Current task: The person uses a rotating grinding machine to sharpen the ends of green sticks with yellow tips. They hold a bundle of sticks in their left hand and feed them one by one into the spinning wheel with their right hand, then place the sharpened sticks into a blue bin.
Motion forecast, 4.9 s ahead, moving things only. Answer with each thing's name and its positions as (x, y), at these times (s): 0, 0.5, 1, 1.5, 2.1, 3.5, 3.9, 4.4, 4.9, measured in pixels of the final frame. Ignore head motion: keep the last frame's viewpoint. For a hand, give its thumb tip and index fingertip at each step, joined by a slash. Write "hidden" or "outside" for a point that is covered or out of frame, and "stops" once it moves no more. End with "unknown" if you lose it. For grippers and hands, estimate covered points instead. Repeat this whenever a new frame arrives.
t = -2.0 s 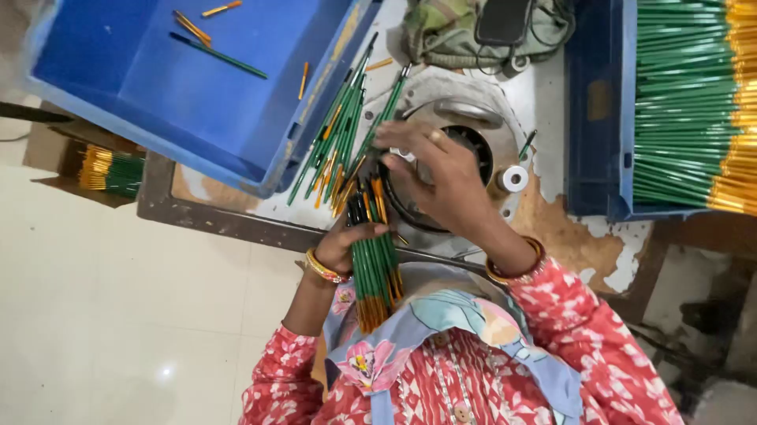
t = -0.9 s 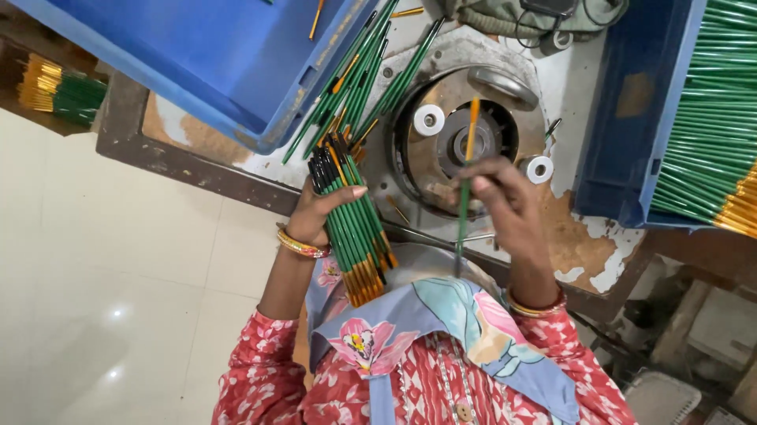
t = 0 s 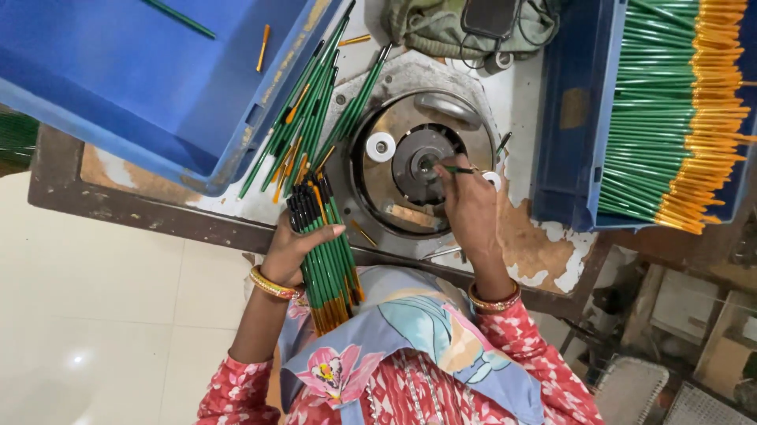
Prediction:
large bundle of green paintbrushes: (323, 254) (329, 262) (334, 265) (310, 259) (322, 260) (311, 266) (318, 263) (317, 263) (288, 239)
small bunch of green paintbrushes: (455, 169) (455, 177) (410, 231) (450, 175) (456, 172) (439, 175) (441, 174) (432, 212) (444, 182)
left hand: (338, 230)/(327, 208) (341, 238)/(333, 217) (363, 265)/(351, 216) (320, 231)/(312, 207) (332, 230)/(325, 206) (318, 243)/(316, 219) (327, 246)/(323, 221) (335, 245)/(319, 216) (299, 203)/(281, 176)
right hand: (441, 170)/(445, 165) (442, 177)/(442, 174) (397, 246)/(400, 230) (443, 172)/(449, 165) (440, 178)/(438, 169) (436, 187)/(436, 171) (439, 182)/(439, 166) (414, 223)/(416, 208) (447, 187)/(454, 170)

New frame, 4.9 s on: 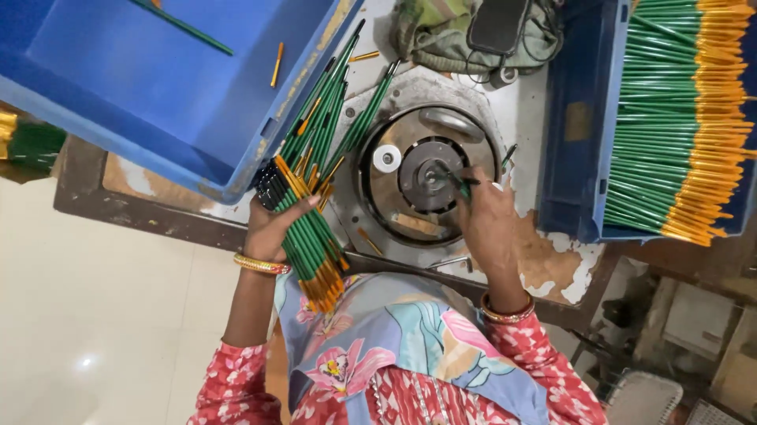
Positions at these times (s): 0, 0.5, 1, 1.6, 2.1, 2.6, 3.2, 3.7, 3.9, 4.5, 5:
large bundle of green paintbrushes: (303, 236) (326, 255) (343, 259) (331, 258) (337, 254) (353, 262) (329, 255) (334, 252) (341, 255) (331, 253) (328, 255)
small bunch of green paintbrushes: (459, 183) (460, 176) (403, 282) (505, 196) (452, 176) (419, 239) (457, 179) (456, 177) (431, 264) (551, 207) (463, 174)
left hand: (314, 200)/(297, 173) (335, 226)/(331, 206) (359, 244)/(360, 212) (343, 237)/(335, 218) (351, 237)/(343, 211) (385, 262)/(372, 222) (340, 224)/(335, 211) (344, 224)/(338, 210) (353, 226)/(351, 212) (340, 220)/(331, 209) (334, 223)/(331, 214)
right hand: (461, 187)/(469, 171) (459, 186)/(466, 170) (385, 288)/(363, 278) (480, 186)/(486, 182) (448, 181)/(454, 172) (422, 227)/(431, 211) (459, 190)/(467, 161) (457, 186)/(454, 162) (427, 248)/(422, 235) (512, 200)/(516, 197) (442, 177)/(453, 172)

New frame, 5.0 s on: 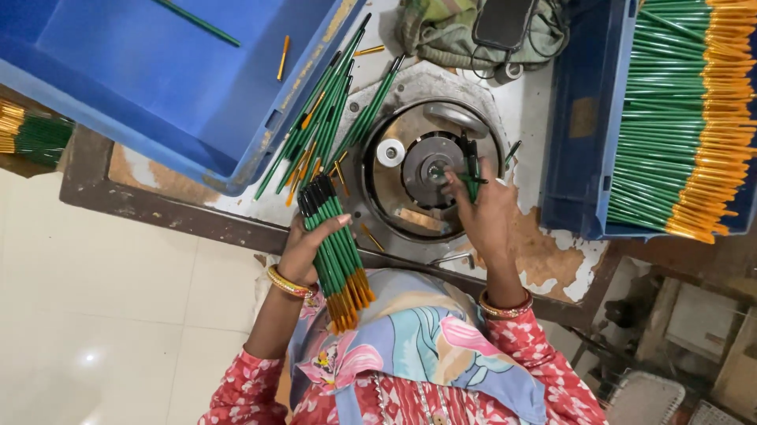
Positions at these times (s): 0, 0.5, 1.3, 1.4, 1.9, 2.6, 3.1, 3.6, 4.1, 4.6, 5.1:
small bunch of green paintbrushes: (472, 175) (469, 172) (469, 186) (465, 186) (461, 181) (465, 187) (454, 190) (490, 212) (459, 193) (463, 201) (516, 204)
left hand: (341, 220)/(338, 210) (348, 232)/(342, 216) (348, 227)/(342, 216) (345, 225)/(338, 209) (356, 232)/(352, 219) (349, 226)/(345, 207) (352, 234)/(345, 217) (368, 239)/(355, 211) (342, 231)/(337, 227) (365, 246)/(351, 217) (341, 217)/(340, 204)
right hand: (451, 176)/(462, 172) (451, 174)/(465, 165) (463, 196)/(472, 174) (460, 196)/(467, 174) (454, 187)/(460, 168) (463, 201)/(471, 179) (449, 193)/(460, 175) (468, 214)/(472, 200) (456, 200)/(460, 180) (457, 205)/(461, 185) (509, 185)/(523, 186)

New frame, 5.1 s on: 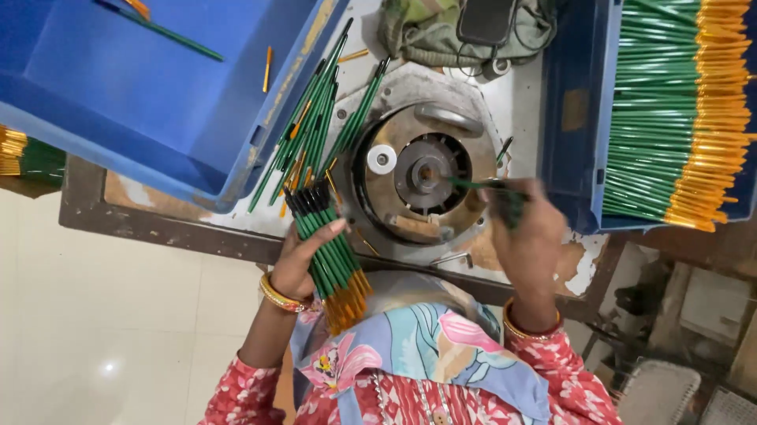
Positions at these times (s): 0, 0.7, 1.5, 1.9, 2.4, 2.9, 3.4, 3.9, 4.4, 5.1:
large bundle of green paintbrushes: (329, 254) (341, 262) (332, 258) (335, 261) (336, 257) (330, 260) (347, 262) (341, 260) stops
small bunch of green paintbrushes: (509, 203) (450, 191) (454, 193) (445, 193) (467, 222) (452, 193) (468, 216) (472, 200) (445, 194) (471, 202)
left hand: (336, 225)/(335, 212) (358, 252)/(352, 232) (344, 236)/(336, 217) (351, 247)/(344, 231) (361, 250)/(349, 232) (343, 241)/(334, 226) (365, 263)/(361, 238) (350, 240)/(344, 223) (350, 245)/(346, 229) (353, 246)/(348, 235)
right hand: (500, 184)/(515, 184) (444, 205)/(455, 170) (455, 206)/(461, 173) (442, 203)/(456, 173) (445, 225)/(451, 208) (451, 203)/(456, 180) (441, 200)/(458, 188) (462, 213)/(472, 189) (439, 201)/(453, 181) (467, 200)/(475, 180)

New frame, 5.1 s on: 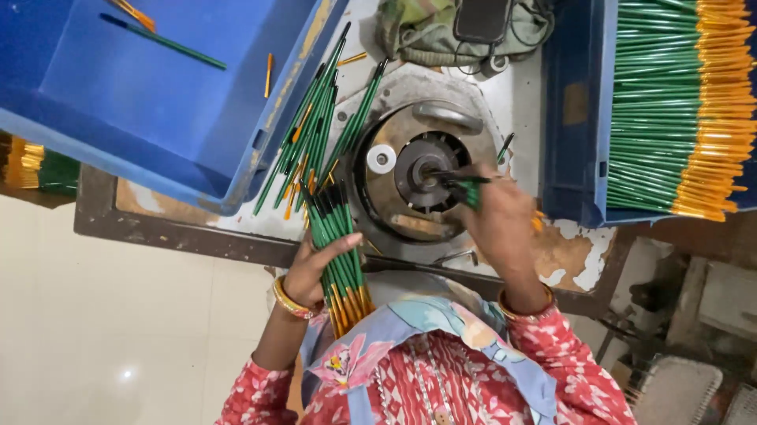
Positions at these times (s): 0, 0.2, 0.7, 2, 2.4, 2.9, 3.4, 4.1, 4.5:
large bundle of green paintbrushes: (338, 257) (336, 247) (344, 253) (333, 238) (324, 244) (320, 246) (330, 242) (320, 239) (335, 242)
small bunch of green paintbrushes: (470, 192) (449, 178) (450, 175) (464, 177) (681, 129) hidden hidden hidden hidden
small bunch of green paintbrushes: hidden hidden hidden hidden hidden hidden hidden (509, 173) (448, 164)
left hand: (355, 240)/(349, 229) (350, 234)/(344, 212) (360, 248)/(357, 222) (349, 229)/(338, 212) (336, 230)/(332, 215) (333, 230)/(328, 218) (341, 228)/(337, 221) (332, 225)/(328, 214) (353, 233)/(350, 217)
right hand: (466, 191)/(472, 170) (449, 191)/(454, 155) (447, 188)/(455, 164) (459, 189)/(476, 163) (646, 131)/(671, 100) (588, 126)/(614, 62) (598, 112)/(610, 67) (542, 165)/(533, 167) (442, 170)/(446, 164)

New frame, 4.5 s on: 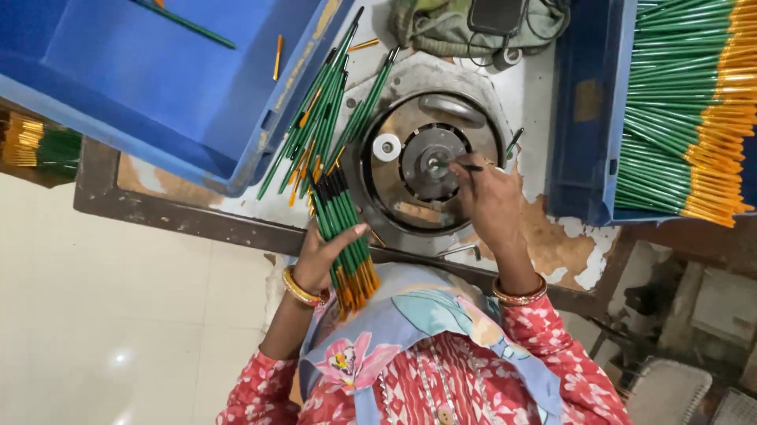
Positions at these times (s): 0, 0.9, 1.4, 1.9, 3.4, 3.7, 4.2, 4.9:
large bundle of green paintbrushes: (343, 242) (346, 250) (341, 253) (354, 252) (371, 248) (347, 244) (344, 245) (340, 240)
small bunch of green paintbrushes: (459, 166) (534, 196) (459, 177) (503, 174) (434, 232) (519, 197) (455, 182) (556, 195)
left hand: (362, 234)/(359, 218) (370, 238)/(359, 220) (355, 237)/(351, 223) (375, 254)/(372, 233) (393, 263)/(386, 229) (363, 238)/(358, 216) (360, 231)/(356, 223) (356, 231)/(351, 219)
right hand: (453, 173)/(458, 166) (515, 187)/(508, 189) (453, 182)/(460, 173) (479, 175)/(471, 175) (419, 245)/(424, 226) (505, 183)/(514, 185) (458, 190)/(460, 175) (525, 190)/(531, 186)

